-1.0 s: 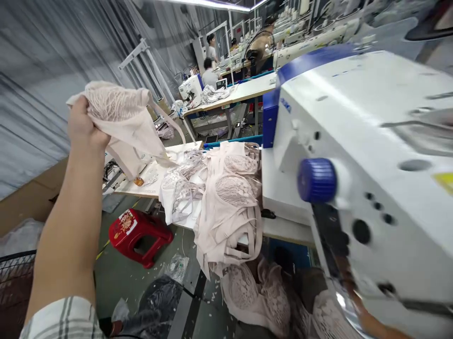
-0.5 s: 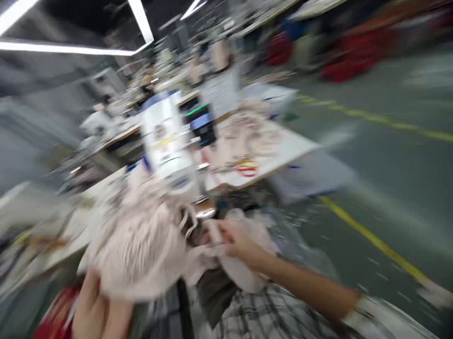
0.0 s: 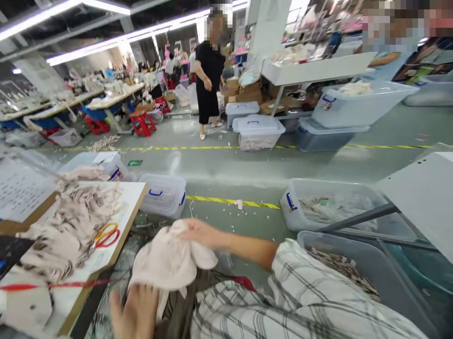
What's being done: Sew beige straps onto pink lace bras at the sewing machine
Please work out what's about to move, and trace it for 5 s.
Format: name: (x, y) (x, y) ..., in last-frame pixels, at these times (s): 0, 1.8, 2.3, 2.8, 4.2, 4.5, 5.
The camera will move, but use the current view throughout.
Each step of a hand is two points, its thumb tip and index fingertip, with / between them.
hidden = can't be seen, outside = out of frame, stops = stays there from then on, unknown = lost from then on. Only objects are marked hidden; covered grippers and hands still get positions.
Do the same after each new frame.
pink lace bra: (170, 256) (283, 162) (237, 168) hidden hidden hidden hidden
pink lace bra: hidden hidden (155, 266) (165, 300) (124, 328) (125, 324) (119, 322)
beige strap: hidden hidden hidden (124, 298) outside outside hidden
left hand: (138, 225)/(145, 219) (234, 146)/(233, 143) (222, 213)/(224, 212) (129, 306)/(138, 303) outside outside outside
right hand: (178, 242)/(176, 238) (324, 159)/(318, 154) unknown

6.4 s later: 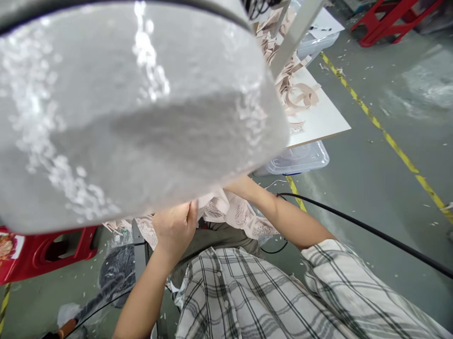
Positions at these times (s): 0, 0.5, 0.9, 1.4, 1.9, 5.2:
pink lace bra: (232, 211) (237, 212) (239, 214) (237, 213) (237, 214) (208, 250)
left hand: (194, 200)/(193, 192) (195, 201)/(195, 194) (192, 203)/(192, 195) (187, 203)/(188, 195) (187, 203)/(186, 196) (171, 277)/(177, 267)
right hand: (197, 163)/(196, 164) (198, 164)/(195, 161) (201, 166)/(197, 161) (204, 171)/(201, 163) (208, 177)/(208, 170) (261, 271)/(250, 252)

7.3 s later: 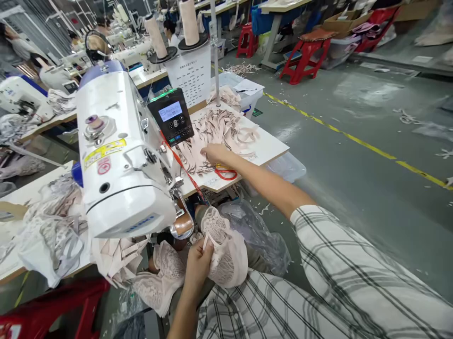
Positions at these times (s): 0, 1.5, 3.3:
pink lace bra: (225, 252) (207, 263) (188, 251)
beige strap: (203, 153) (204, 241) hidden
left hand: (214, 239)/(217, 249) (197, 251)/(193, 268) (178, 234)/(185, 229)
right hand: (205, 157)/(202, 154) (203, 250)/(202, 253) unknown

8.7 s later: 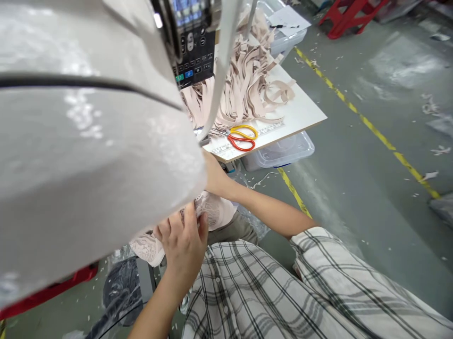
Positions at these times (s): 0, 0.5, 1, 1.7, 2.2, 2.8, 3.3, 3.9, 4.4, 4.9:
pink lace bra: (214, 209) (210, 213) (202, 216) (195, 218) (237, 236) (235, 257) (207, 244) (202, 229) (199, 240) (188, 234)
beige strap: hidden hidden hidden hidden (211, 215) (208, 240) (119, 256) (142, 247) (190, 238) (185, 242)
left hand: (205, 215)/(193, 194) (186, 216)/(171, 199) (161, 205)/(173, 206) (160, 203)/(168, 209) (201, 223)/(210, 224) (201, 227)/(207, 245) (42, 259)/(68, 250) (85, 238)/(103, 243) (193, 240)/(192, 255) unknown
right hand: (186, 168)/(183, 168) (197, 174)/(197, 171) (196, 195)/(202, 188) (189, 205)/(198, 189) (223, 226)/(216, 223) (221, 252)/(213, 250) (224, 225)/(224, 226) (228, 211)/(234, 205) (192, 242)/(196, 240) (193, 221)/(197, 219)

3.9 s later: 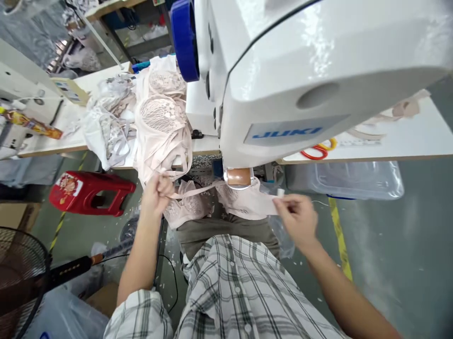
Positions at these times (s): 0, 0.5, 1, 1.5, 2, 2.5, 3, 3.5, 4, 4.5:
pink lace bra: (246, 201) (241, 208) (228, 202) (226, 198) (230, 195) (233, 193) (235, 197) (236, 196) (246, 194) (251, 195)
beige strap: (190, 193) (232, 204) (226, 205) (221, 206) (206, 229) (236, 219) (245, 222) (238, 221) (241, 215) (252, 219)
left hand: (157, 167)/(165, 176) (235, 206)/(229, 217) unknown
right hand: (274, 200)/(280, 197) (234, 206)/(235, 208) (239, 192)/(240, 193) (238, 208)/(240, 199) (263, 197)/(259, 196) (246, 202)/(240, 202) (250, 211)/(251, 213) (246, 208)/(245, 209) (262, 203)/(264, 201) (264, 205)/(260, 198)

